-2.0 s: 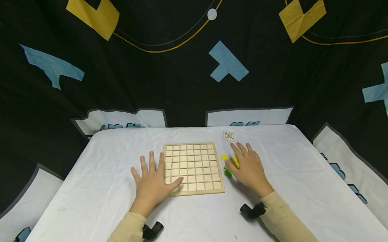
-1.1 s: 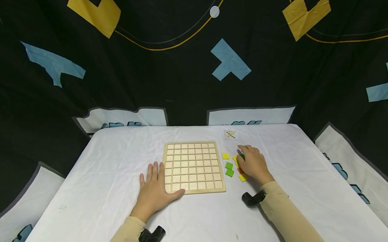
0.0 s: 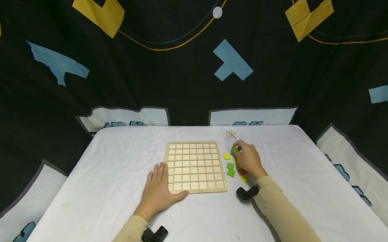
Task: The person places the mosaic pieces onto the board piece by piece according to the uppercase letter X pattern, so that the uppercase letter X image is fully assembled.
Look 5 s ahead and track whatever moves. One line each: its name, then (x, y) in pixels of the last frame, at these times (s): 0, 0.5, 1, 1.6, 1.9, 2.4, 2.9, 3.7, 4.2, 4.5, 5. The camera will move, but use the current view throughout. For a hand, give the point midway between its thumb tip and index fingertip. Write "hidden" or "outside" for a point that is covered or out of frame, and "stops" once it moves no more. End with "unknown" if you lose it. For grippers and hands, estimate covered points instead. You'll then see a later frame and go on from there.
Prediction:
green square tile: (233, 150) (197, 149) (181, 151) stops
right hand: (228, 149) (192, 148) (176, 149) (174, 150) (174, 150) (174, 150) (175, 150) (193, 149) (228, 152) (241, 158) (240, 158)

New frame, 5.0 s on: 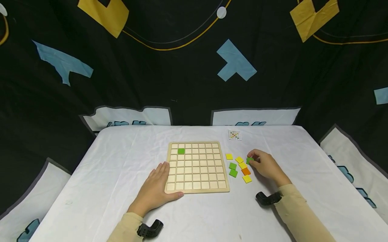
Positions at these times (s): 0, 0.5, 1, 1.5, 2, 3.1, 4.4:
green square tile: (249, 161) (215, 154) (191, 155) stops
orange square tile: (246, 171) hidden hidden hidden hidden (247, 169) (200, 161)
right hand: (242, 159) (209, 152) (185, 154) (182, 155) (189, 156) (241, 170) (194, 160)

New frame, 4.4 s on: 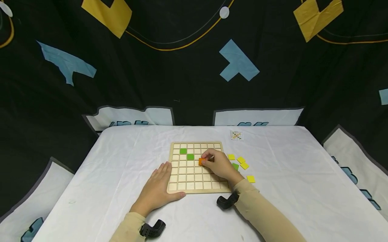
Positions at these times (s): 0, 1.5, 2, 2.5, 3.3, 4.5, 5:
green square tile: (236, 167) (234, 167) (234, 166) (217, 164) (206, 169) stops
right hand: (196, 160) (227, 162) (230, 165) (213, 163) (202, 168) (228, 175) (229, 173)

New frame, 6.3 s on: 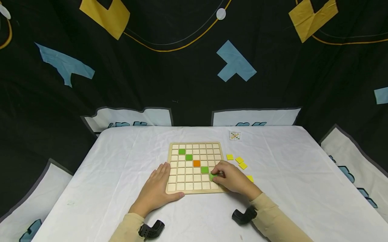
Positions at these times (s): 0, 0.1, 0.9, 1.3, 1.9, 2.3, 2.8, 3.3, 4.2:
yellow square tile: (230, 157) (230, 157) (230, 157) (231, 158) (214, 153) (204, 156) stops
right hand: (207, 177) (207, 178) (225, 157) (225, 158) (209, 153) (200, 155) (198, 155) (200, 158) (235, 158)

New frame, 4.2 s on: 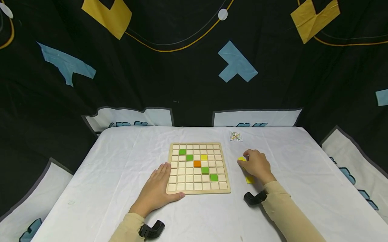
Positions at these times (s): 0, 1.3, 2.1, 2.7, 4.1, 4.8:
yellow square tile: (241, 159) (211, 150) stops
yellow square tile: (245, 166) (245, 166) (245, 166) (245, 166) (219, 160) (190, 170)
right hand: (236, 158) (205, 149) (209, 152) (234, 152) (214, 159) (186, 169)

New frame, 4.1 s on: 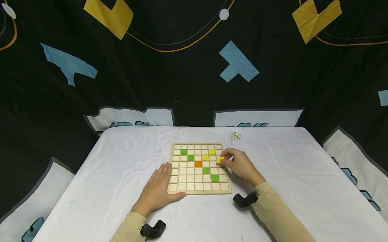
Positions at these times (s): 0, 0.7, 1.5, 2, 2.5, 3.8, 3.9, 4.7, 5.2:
yellow square tile: (220, 160) (191, 170) (190, 171) (190, 170) (190, 170) (190, 170) (190, 170) hidden hidden
yellow square tile: (251, 179) (251, 179) (251, 179) (251, 179) (251, 180) (193, 175) (189, 177) (182, 178) hidden
right hand: (215, 159) (187, 169) (189, 171) (217, 173) (243, 175) (189, 175) (185, 176) (177, 177) unknown

